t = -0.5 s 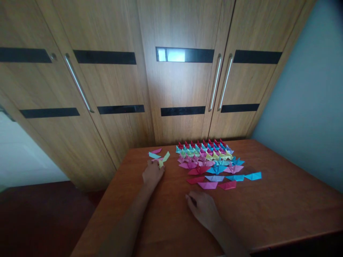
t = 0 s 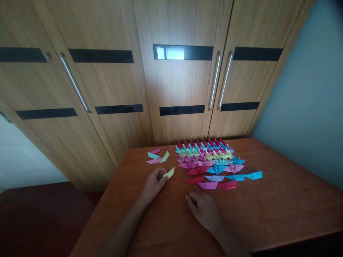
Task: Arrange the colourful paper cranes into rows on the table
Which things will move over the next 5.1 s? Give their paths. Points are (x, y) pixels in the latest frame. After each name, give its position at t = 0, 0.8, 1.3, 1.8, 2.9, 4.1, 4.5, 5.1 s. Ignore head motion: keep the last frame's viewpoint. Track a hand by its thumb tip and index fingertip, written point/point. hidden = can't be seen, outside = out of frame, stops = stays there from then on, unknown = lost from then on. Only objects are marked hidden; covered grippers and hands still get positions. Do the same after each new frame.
yellow folded paper piece: (169, 174) (184, 196) (206, 184) (251, 190) (248, 183) stops
light pink folded paper piece: (154, 161) (154, 161) (154, 161) (154, 161) (154, 161) (154, 169) (179, 186) (200, 203)
left hand: (168, 178)/(167, 175) (186, 199)/(186, 198) (178, 188)/(177, 193) (177, 190)/(177, 194) (174, 187)/(175, 190) (150, 173)/(153, 170) (175, 188)/(177, 191) (193, 205)/(198, 209)
right hand: (189, 197)/(191, 206) (189, 195)/(188, 199) (213, 184)/(214, 190) (256, 188)/(265, 197) (211, 186)/(213, 191) (185, 197)/(189, 204) (185, 195)/(185, 193) (210, 193)/(209, 203)

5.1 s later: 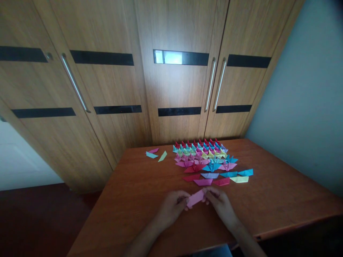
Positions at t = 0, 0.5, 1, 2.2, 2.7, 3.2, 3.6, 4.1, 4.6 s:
light pink folded paper piece: (196, 198) (196, 192) (202, 191) (199, 189) stops
light blue folded paper piece: (152, 155) (152, 155) (152, 155) (154, 156) (158, 173) (157, 175) (167, 176) (177, 188) (182, 190)
left hand: (189, 200)/(194, 204) (189, 199)/(194, 190) (207, 214)/(208, 199) (154, 160)/(154, 155) (156, 176)/(157, 171) (154, 178)/(155, 177) (167, 180)/(165, 183) (177, 191)/(176, 194) (177, 192)/(178, 196)
right hand: (205, 189)/(204, 198) (223, 188)/(221, 192) (223, 189)/(219, 190) (221, 191)/(219, 193) (221, 191)/(219, 193) (220, 191)/(219, 193) (213, 190)/(213, 197) (180, 190)/(180, 187) (187, 188)/(186, 191)

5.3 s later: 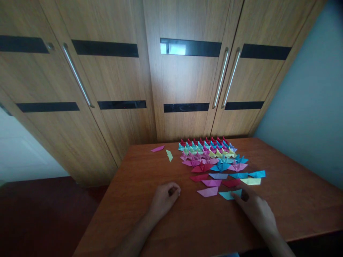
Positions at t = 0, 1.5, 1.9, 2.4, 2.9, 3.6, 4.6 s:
light green folded paper piece: (169, 155) (169, 155) (169, 155) (170, 152) (173, 163) (186, 196) hidden
left hand: (178, 190)/(180, 195) (179, 191)/(180, 195) (168, 172)/(170, 172) (172, 153)/(168, 152) (171, 166)/(173, 164) (188, 198)/(184, 199) (183, 194)/(183, 193)
right hand: (235, 193)/(237, 190) (210, 195)/(207, 187) (184, 201)/(179, 202) (185, 202)/(180, 205) (185, 203)/(181, 206) (187, 195)/(186, 198) unknown

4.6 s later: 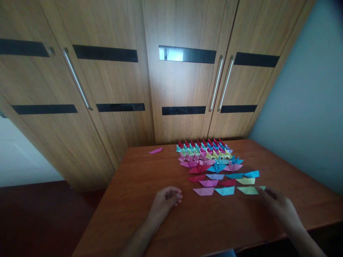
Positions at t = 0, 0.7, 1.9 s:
left hand: (181, 194)/(181, 193) (181, 196)/(181, 194) (151, 163)/(153, 161)

